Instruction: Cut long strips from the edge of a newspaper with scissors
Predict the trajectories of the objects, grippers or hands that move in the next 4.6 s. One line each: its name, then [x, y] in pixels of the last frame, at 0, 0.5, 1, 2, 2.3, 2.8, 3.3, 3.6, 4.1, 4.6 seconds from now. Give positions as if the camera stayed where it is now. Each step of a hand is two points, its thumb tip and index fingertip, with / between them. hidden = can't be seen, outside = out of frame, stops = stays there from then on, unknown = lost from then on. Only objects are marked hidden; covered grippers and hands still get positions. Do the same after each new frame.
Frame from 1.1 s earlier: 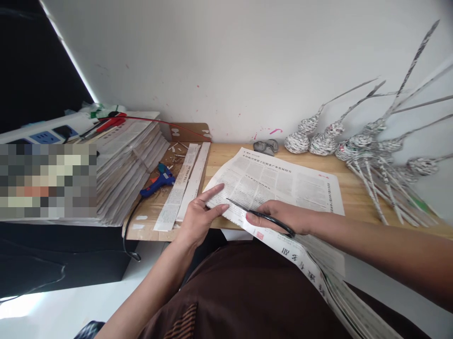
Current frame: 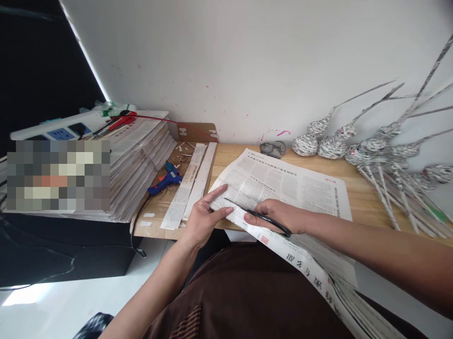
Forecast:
black-handled scissors: [259, 216] [260, 216] [252, 214] [247, 214] [247, 215] [240, 213] [241, 214] [240, 215] [336, 205] [308, 191]
newspaper sheet: [285, 195] [286, 195] [285, 195] [285, 194] [285, 194] [283, 193] [285, 193] [285, 194] [279, 200] [252, 194]
long newspaper strip with red print: [294, 257] [297, 259] [294, 259] [295, 258] [294, 256] [292, 254] [294, 255] [294, 255] [298, 256] [255, 241]
left hand: [234, 209]/[227, 187] [225, 206]/[221, 188] [225, 208]/[221, 189] [224, 208]/[220, 190] [220, 207]/[219, 191] [220, 210]/[219, 191] [221, 212]/[220, 192] [221, 213]/[221, 193] [219, 210]/[215, 191] [199, 213]/[193, 191]
right hand: [243, 224]/[267, 230] [243, 224]/[267, 227] [237, 222]/[261, 225] [232, 222]/[256, 225] [232, 223]/[255, 225] [226, 221]/[249, 224] [226, 221]/[249, 222] [226, 225]/[248, 224] [323, 206]/[341, 217] [306, 196]/[309, 197]

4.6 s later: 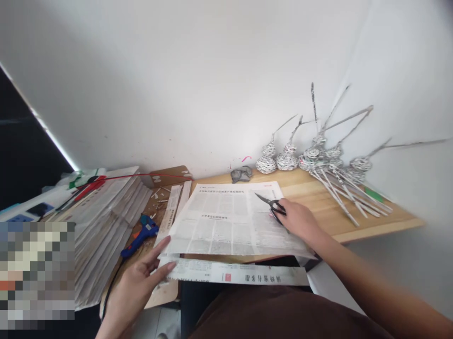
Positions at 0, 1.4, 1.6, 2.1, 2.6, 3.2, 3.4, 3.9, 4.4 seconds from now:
black-handled scissors: [275, 206] [303, 194] [303, 194] [303, 194] [303, 194] [303, 194] [303, 194] [301, 195] [287, 226]
long newspaper strip with red print: [241, 275] [229, 276] [227, 278] [211, 259] [207, 229] [208, 219] [220, 231] [209, 230] [203, 218]
left hand: [176, 264]/[169, 240] [163, 264]/[163, 246] [159, 262]/[160, 246] [148, 238]/[144, 219] [138, 213]/[160, 205] [216, 214]/[213, 213] [226, 218]/[228, 224] [214, 223]/[218, 223] [197, 205]/[205, 205]
right hand: [276, 211]/[280, 211] [240, 187]/[240, 181] [231, 187]/[232, 182] [207, 268]/[213, 263] [235, 239]/[245, 254] [238, 246]/[246, 256] [239, 243]/[249, 258] [302, 199]/[306, 196] [280, 224]/[279, 237]

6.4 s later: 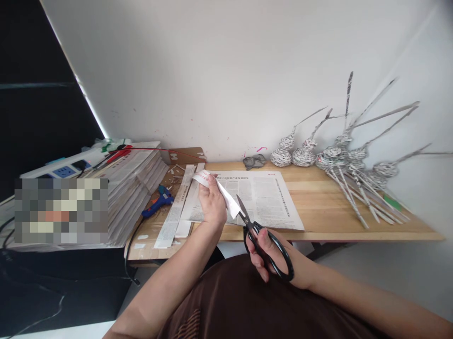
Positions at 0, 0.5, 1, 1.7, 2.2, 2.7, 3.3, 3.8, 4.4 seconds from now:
right hand: [257, 227]/[253, 253] [254, 232]/[256, 254] [257, 223]/[252, 252] [255, 223]/[253, 252] [251, 229]/[259, 253] [253, 234]/[261, 256] [255, 230]/[257, 257] [254, 230]/[258, 251] [260, 229]/[264, 252]

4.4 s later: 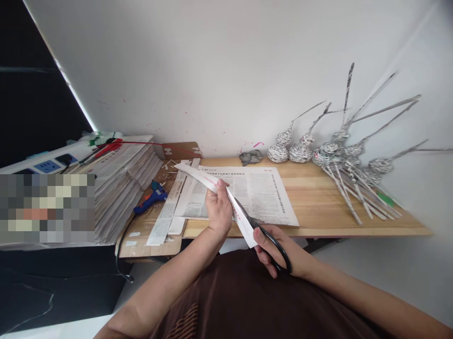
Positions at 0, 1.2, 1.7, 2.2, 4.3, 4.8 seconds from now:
black-handled scissors: [262, 235] [263, 240] [259, 238] hidden [234, 224] [222, 227]
long newspaper strip with red print: [226, 191] [223, 200] [228, 205] [230, 207] [214, 206] [202, 211]
left hand: [221, 180]/[228, 189] [206, 170]/[215, 179] [213, 178]/[220, 186] [213, 180]/[222, 190] [192, 171]/[202, 174] [175, 177]/[187, 181]
right hand: [253, 226]/[258, 249] [246, 237]/[259, 252] [244, 230]/[250, 246] unknown

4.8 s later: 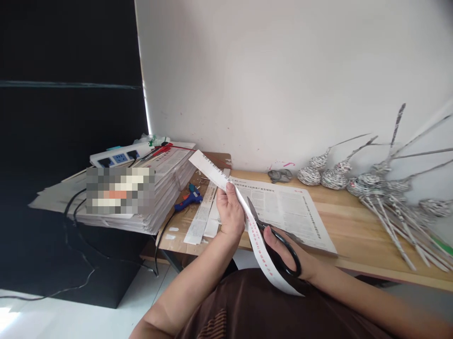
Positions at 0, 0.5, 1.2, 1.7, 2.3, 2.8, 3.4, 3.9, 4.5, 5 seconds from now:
black-handled scissors: [273, 238] [277, 241] [278, 239] [280, 236] [276, 236] [279, 239] [279, 237] [281, 233] [283, 235] [283, 240]
long newspaper strip with red print: [250, 219] [257, 221] [261, 228] [263, 229] [258, 230] [262, 233] [263, 236] [262, 237] [266, 238] [264, 242]
left hand: [231, 183]/[235, 189] [239, 182]/[242, 186] [247, 188]/[251, 192] [226, 174]/[240, 183] [233, 178]/[243, 189] [234, 180]/[244, 189] [244, 183]/[253, 191] [248, 189]/[252, 189] [233, 182]/[247, 189] [239, 183]/[248, 192]
right hand: [260, 230]/[261, 245] [269, 234]/[271, 253] [270, 227]/[269, 251] [266, 238]/[279, 247] [267, 229]/[269, 250] [271, 230]/[271, 249] [269, 228]/[272, 248] [273, 223]/[273, 246] [274, 231]/[284, 246] [269, 234]/[273, 250]

